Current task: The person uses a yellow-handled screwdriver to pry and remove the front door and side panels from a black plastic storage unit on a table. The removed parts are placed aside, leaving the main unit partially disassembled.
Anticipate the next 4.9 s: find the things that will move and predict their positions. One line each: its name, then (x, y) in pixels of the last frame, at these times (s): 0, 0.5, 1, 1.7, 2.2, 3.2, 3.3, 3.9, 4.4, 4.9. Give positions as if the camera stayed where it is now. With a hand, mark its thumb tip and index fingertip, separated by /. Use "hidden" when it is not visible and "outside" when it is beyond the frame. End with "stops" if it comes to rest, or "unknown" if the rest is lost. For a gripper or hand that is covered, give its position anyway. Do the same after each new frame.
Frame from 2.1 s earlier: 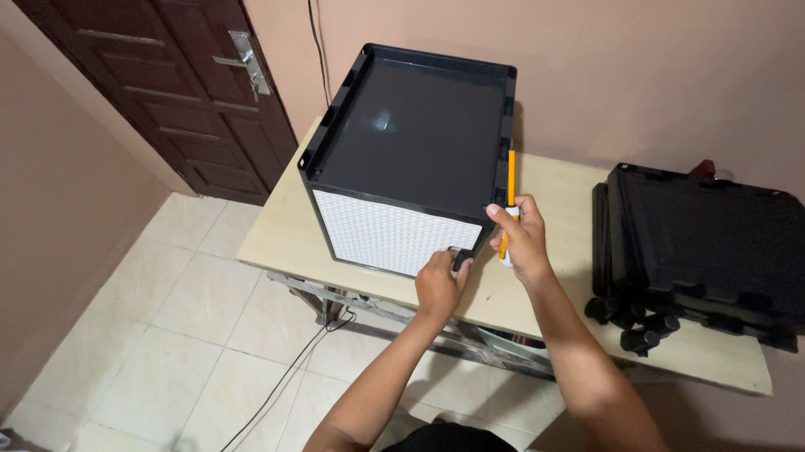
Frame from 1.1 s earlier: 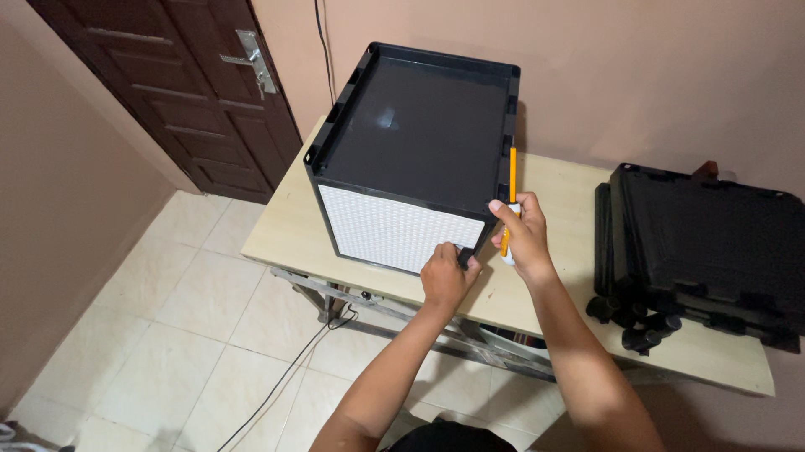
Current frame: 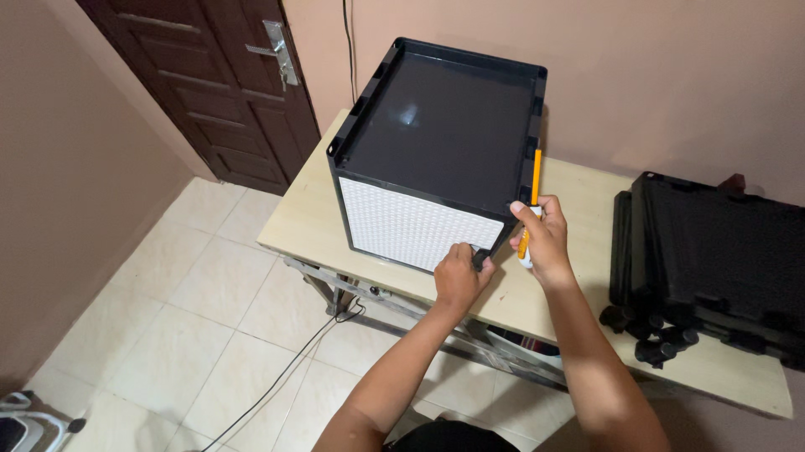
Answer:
yellow-handled screwdriver: (533, 208) (534, 208) (533, 207) (536, 207) (542, 230) (498, 256) (498, 255) (496, 257) (499, 262) (494, 276)
left hand: (489, 260)/(472, 257) (489, 259)/(472, 260) (489, 260)/(472, 260) (488, 259)/(472, 261) (479, 256)/(470, 244) (483, 218)/(473, 202) (486, 217)/(474, 202) (489, 216)/(473, 202) (494, 215)/(471, 204) (484, 238)/(474, 206)
right hand: (517, 204)/(525, 203) (517, 204)/(526, 203) (517, 202)/(526, 204) (515, 203)/(523, 202) (516, 221)/(527, 213) (469, 248)/(491, 258) (473, 246)/(493, 254) (479, 253)/(492, 255) (472, 258)/(494, 261) (465, 271)/(484, 271)

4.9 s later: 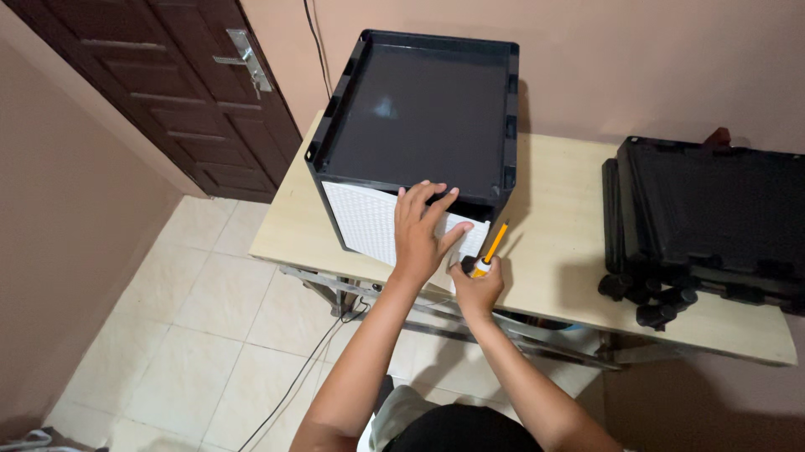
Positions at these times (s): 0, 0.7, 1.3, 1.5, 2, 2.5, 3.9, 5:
yellow-handled screwdriver: (485, 262) (514, 264) (504, 233) (494, 238) (463, 242) (466, 256) (484, 250) (441, 289)
black plastic storage unit: (419, 138) (419, 138) (418, 148) (417, 149) (411, 145) (401, 149) (417, 151) (436, 153)
white textured door panel: (400, 231) (372, 258) (296, 284) (271, 267) (250, 229) (224, 219) (235, 208) (235, 208)
left hand: (469, 227)/(454, 196) (429, 304)/(407, 263) (257, 328)/(249, 310) (213, 307)/(208, 292) (180, 251)/(183, 247) (213, 248)/(161, 257) (395, 189)/(362, 170) (385, 234)/(392, 238)
right hand: (456, 261)/(475, 259) (482, 262)/(502, 249) (475, 233)/(493, 229) (461, 239)/(479, 238) (432, 243)/(452, 242) (439, 260)/(449, 251) (481, 260)/(473, 233) (442, 301)/(437, 273)

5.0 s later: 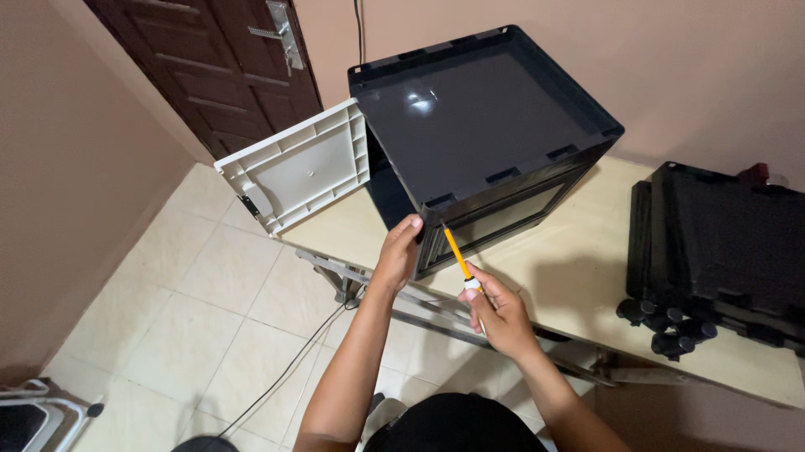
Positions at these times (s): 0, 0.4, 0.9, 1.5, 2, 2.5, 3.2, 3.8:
yellow-handled screwdriver: (470, 281) (466, 280) (466, 280) (473, 278) (475, 276) (473, 278) (462, 283) (483, 292)
left hand: (418, 221)/(424, 226) (414, 219)/(424, 222) (415, 219)/(423, 225) (416, 218)/(425, 223) (415, 219)/(424, 224) (415, 218)/(424, 223) (415, 217)/(427, 220) (395, 209)/(384, 189)
right hand: (471, 294)/(467, 265) (461, 292)/(461, 263) (463, 295)/(461, 264) (468, 290)/(471, 260) (473, 290)/(471, 261) (474, 290)/(469, 262) (466, 291)/(456, 269) (477, 302)/(471, 287)

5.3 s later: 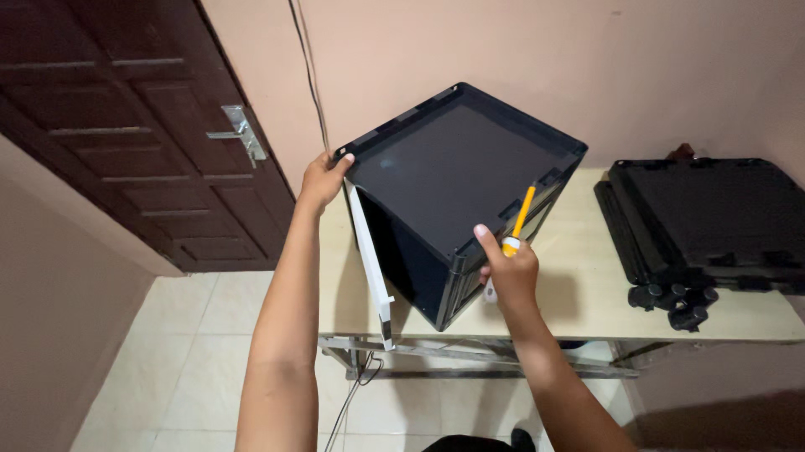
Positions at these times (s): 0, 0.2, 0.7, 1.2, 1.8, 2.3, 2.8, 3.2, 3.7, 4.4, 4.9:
yellow-handled screwdriver: (513, 241) (515, 233) (566, 207) (576, 161) (555, 144) (622, 136) (538, 301) (501, 343) (505, 341) (503, 334) (501, 333)
black plastic storage unit: (455, 192) (455, 193) (465, 193) (479, 184) (481, 193) (494, 189) (471, 197) (458, 194) stops
left hand: (349, 159)/(340, 155) (348, 165)/(342, 159) (363, 195)/(354, 192) (418, 235)/(404, 236) (476, 268)/(456, 268) (458, 263)/(451, 218) (458, 261)/(441, 216) (485, 266)/(457, 223) (513, 264)/(486, 227) (510, 269)/(509, 239) (512, 271)/(510, 239)
right hand: (479, 229)/(492, 244) (474, 230)/(493, 236) (536, 223)/(550, 222) (566, 184)/(571, 176) (556, 164)/(540, 155) (595, 152)/(594, 131) (522, 308)/(510, 291) (500, 355)/(485, 333) (503, 342)/(496, 322) (500, 335)/(493, 319) (496, 333)/(492, 318)

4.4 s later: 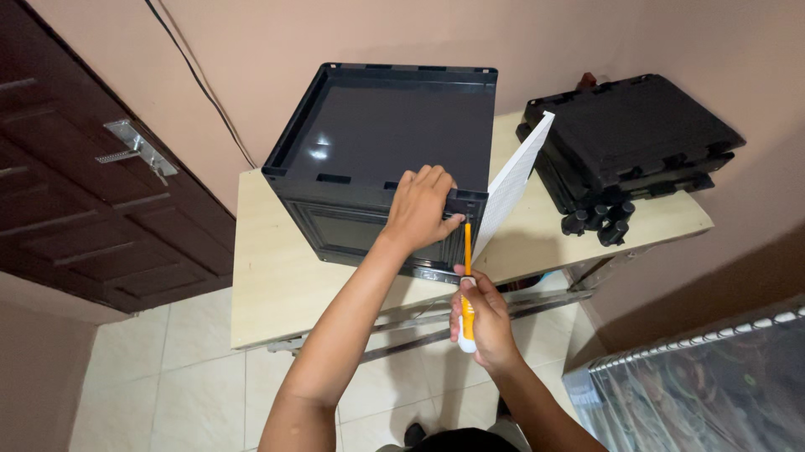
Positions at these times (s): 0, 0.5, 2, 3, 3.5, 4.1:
left hand: (459, 220)/(451, 192) (461, 220)/(451, 191) (462, 221)/(450, 190) (438, 216)/(431, 186) (442, 215)/(433, 185) (444, 213)/(435, 184)
right hand: (465, 282)/(456, 270) (461, 281)/(455, 269) (481, 283)/(467, 273) (462, 278)/(449, 270) (478, 271)/(455, 263) (482, 265)/(458, 256)

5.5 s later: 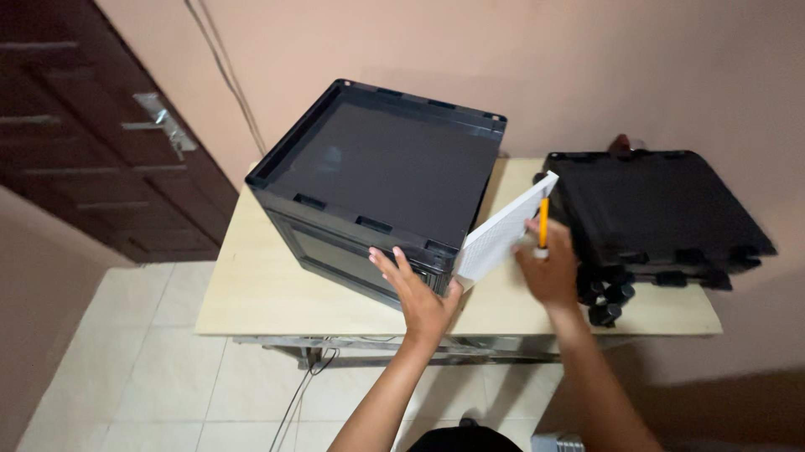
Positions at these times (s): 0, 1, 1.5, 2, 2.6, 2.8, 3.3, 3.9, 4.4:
yellow-handled screwdriver: (542, 247) (531, 252) (529, 268) (531, 269) (531, 269) (532, 269) (536, 273) (585, 269) (637, 289)
black plastic storage unit: (381, 186) (368, 185) (367, 181) (367, 179) (367, 178) (367, 178) (368, 177) (371, 178) (365, 187)
white textured door panel: (503, 232) (441, 276) (437, 278) (435, 280) (434, 279) (435, 278) (439, 280) (464, 261) (505, 294)
left hand: (454, 280)/(391, 249) (361, 285)/(297, 234) (347, 283)/(298, 242) (354, 309)/(331, 289) (355, 311)/(340, 293) (354, 311)/(341, 293) (356, 312)/(341, 294) (368, 310)/(347, 294) (408, 341)/(412, 335)
right hand: (518, 250)/(532, 223) (505, 260)/(510, 252) (505, 270)/(510, 262) (507, 271)/(514, 264) (506, 270)/(513, 263) (507, 270)/(514, 263) (514, 275)/(522, 265) (560, 264)/(566, 257) (609, 282)/(621, 281)

